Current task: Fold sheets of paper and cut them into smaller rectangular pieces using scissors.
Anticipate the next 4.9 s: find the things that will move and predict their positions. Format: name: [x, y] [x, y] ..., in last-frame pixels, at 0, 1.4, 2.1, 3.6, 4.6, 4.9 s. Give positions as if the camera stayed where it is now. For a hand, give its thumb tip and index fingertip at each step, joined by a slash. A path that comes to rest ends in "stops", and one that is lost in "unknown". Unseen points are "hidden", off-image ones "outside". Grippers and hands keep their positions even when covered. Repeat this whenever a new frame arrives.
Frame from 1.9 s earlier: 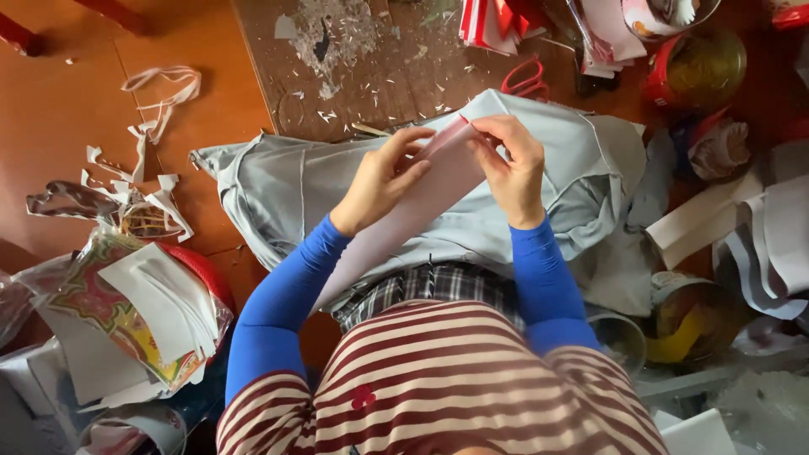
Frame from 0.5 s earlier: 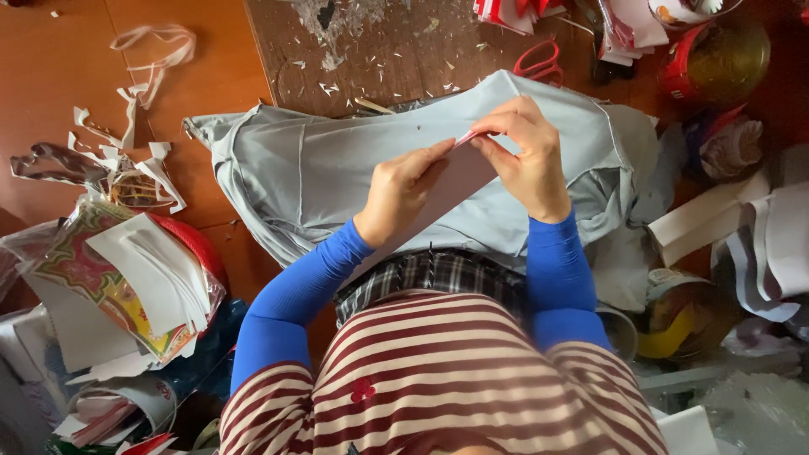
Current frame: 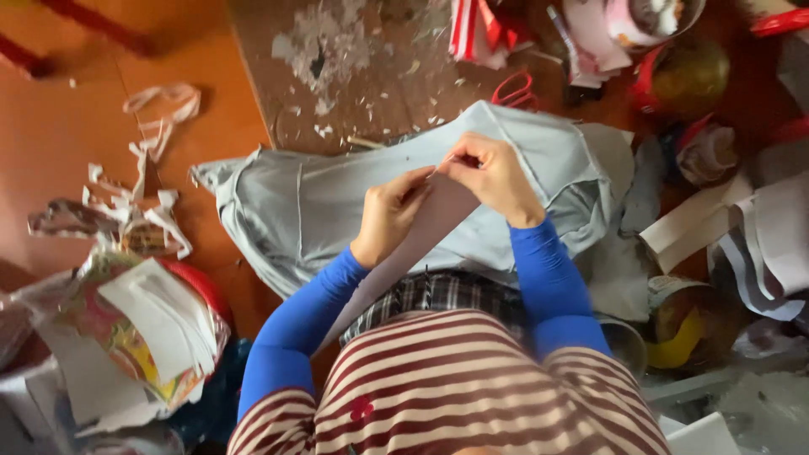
long pale pink paper sheets with red reverse: [404, 246] [376, 251] [376, 210] [361, 124] [323, 101] [308, 29]
left hand: [425, 190]/[430, 168] [389, 184]/[398, 178] [379, 133]/[392, 121] [314, 115]/[324, 85] [265, 76]/[280, 60] [267, 54]/[277, 40]
right hand: [443, 169]/[450, 169] [436, 176]/[435, 186] [421, 152]/[413, 139] [397, 103]/[391, 75] [378, 115]/[368, 90] [374, 75]/[367, 59]

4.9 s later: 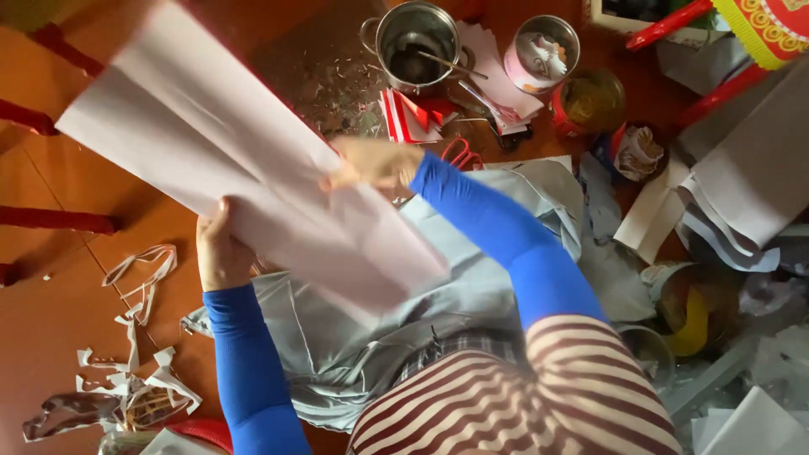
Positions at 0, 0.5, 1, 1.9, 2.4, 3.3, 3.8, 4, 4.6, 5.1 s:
long pale pink paper sheets with red reverse: [253, 171] [280, 165] [303, 177] [303, 192] [309, 194] [310, 197] [314, 197] [310, 194] [308, 199] [310, 201]
left hand: [223, 202]/[228, 186] [228, 235]/[212, 223] [254, 260]/[233, 225] [274, 251]/[274, 233] [218, 266]/[221, 280] [212, 257]/[211, 263] [217, 262]/[205, 263] [228, 245]/[199, 232] [333, 209]/[302, 178] [332, 207]/[300, 176]
right hand: [321, 188]/[311, 176] [292, 187]/[263, 174] [310, 213]/[282, 201] [402, 162]/[391, 161] [390, 134]/[391, 132] [388, 129]/[401, 132] [392, 128]/[402, 131] [388, 128]/[401, 130] [396, 130]/[397, 105] [399, 128]/[402, 107]

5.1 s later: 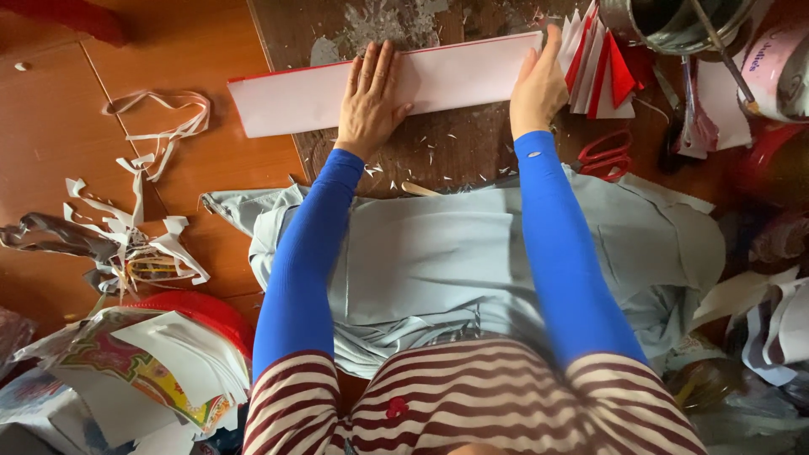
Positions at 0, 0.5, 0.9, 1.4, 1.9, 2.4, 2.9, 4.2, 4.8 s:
long pale pink paper sheets with red reverse: [389, 83] [390, 84] [388, 82] [383, 87] [379, 80] [367, 71] [373, 55] [337, 282] [347, 276]
left hand: [411, 104]/[396, 49] [402, 95]/[394, 49] [399, 94]/[392, 47] [387, 104]/[376, 54] [279, 115]/[241, 66] [250, 113]/[245, 57] [376, 15]/[373, 9] [355, 197]/[362, 197] [366, 191]/[375, 194]
right hand: [534, 48]/[556, 23] [534, 46]/[556, 23] [490, 66]/[492, 32] [399, 103]/[402, 56] [443, 95]/[477, 29] [445, 90]/[473, 22] [451, 63]/[470, 14] [375, 203]/[384, 201] [490, 108]/[484, 107]

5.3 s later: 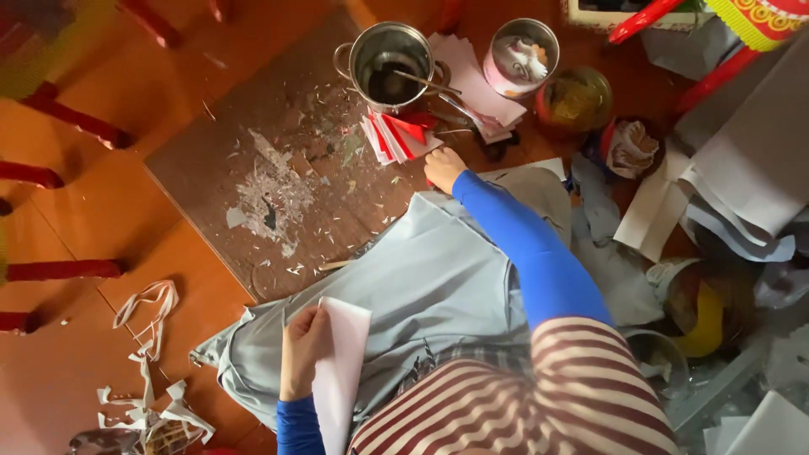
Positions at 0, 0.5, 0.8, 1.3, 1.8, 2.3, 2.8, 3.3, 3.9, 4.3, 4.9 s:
long pale pink paper sheets with red reverse: [338, 379] [341, 378] [347, 374] [348, 373] [349, 372] [345, 372] [363, 368] [363, 369] [364, 372] [363, 376] outside
red-handled scissors: [432, 185] hidden hidden hidden [429, 227] [458, 302] [464, 317] [443, 320] [447, 320] [439, 321] [270, 405]
left hand: [322, 310]/[334, 311] [332, 316]/[338, 312] [343, 313]/[348, 314] [343, 315]/[349, 313] [344, 311]/[349, 309] [339, 298]/[344, 293] [363, 294]/[368, 288] [374, 296]/[381, 290] [378, 297]/[387, 291] [385, 295]/[394, 298] [225, 414]/[235, 413]
right hand: [432, 173]/[436, 173] [430, 161]/[432, 160] [434, 167]/[434, 163] [428, 172]/[431, 171] [443, 236]/[433, 216] [459, 321]/[455, 312] [480, 340]/[462, 321] [460, 350]/[444, 322] [460, 335]/[461, 327] [446, 338]/[449, 324] [311, 384]/[292, 375]

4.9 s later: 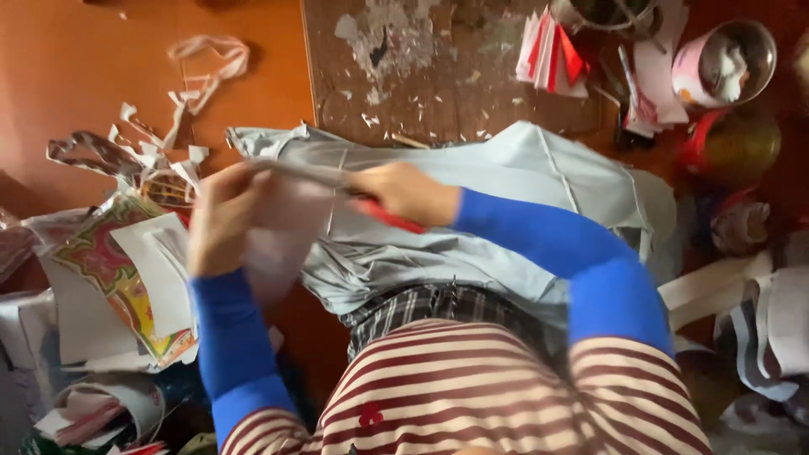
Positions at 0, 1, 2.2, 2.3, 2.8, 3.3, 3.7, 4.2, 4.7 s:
long pale pink paper sheets with red reverse: [278, 240] [352, 184] [488, 80] [488, 83] [450, 191] [473, 189] [526, 100] [515, 168] [523, 169]
red-handled scissors: [348, 193] [586, 93] stops
left hand: [267, 178]/[275, 184] [348, 29]/[361, 20] [460, 114]/[478, 87] [460, 116]/[475, 95] [443, 120]/[454, 106] [412, 96]/[433, 95] [415, 98]/[426, 50] [517, 164]/[514, 150] [500, 172]/[495, 158]
right hand: [359, 207]/[345, 188] [406, 188]/[385, 127] [515, 134]/[502, 133] [516, 133]/[506, 139] [510, 124]/[502, 112] [521, 115]/[505, 90] [604, 115]/[606, 115] [552, 167]/[568, 159] [562, 166]/[561, 152]

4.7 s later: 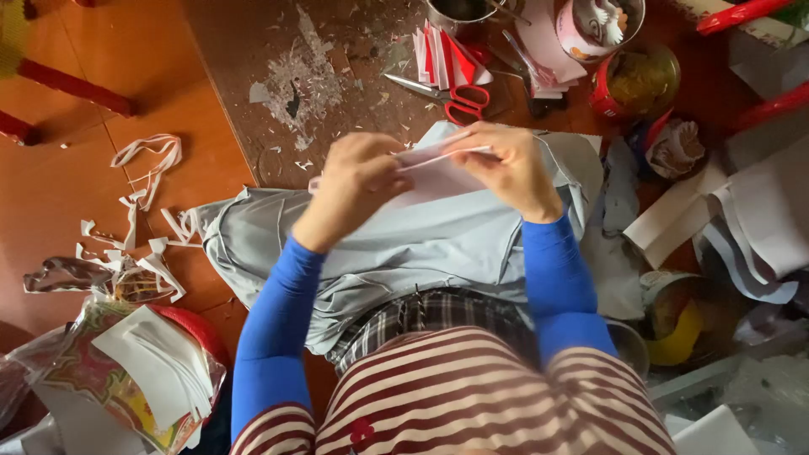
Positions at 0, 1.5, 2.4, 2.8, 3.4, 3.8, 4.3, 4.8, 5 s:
long pale pink paper sheets with red reverse: [423, 174] [439, 183] [445, 185] [439, 188] [446, 189] [447, 192] [444, 178] [446, 191] [445, 184]
left hand: [407, 183]/[397, 173] [391, 222]/[390, 208] [393, 221]/[390, 212] [385, 217]/[384, 214] [380, 215]/[378, 214] [390, 236]/[393, 226] [385, 228]/[382, 214] [393, 247]/[400, 233] [388, 243]/[393, 228]
right hand: [454, 160]/[448, 148] [481, 124]/[499, 127] [490, 124]/[491, 124] [489, 136]/[497, 132] [502, 146]/[488, 152] [497, 134]/[508, 140] [497, 128]/[506, 133] [493, 140]/[502, 138] [497, 133]/[507, 132]

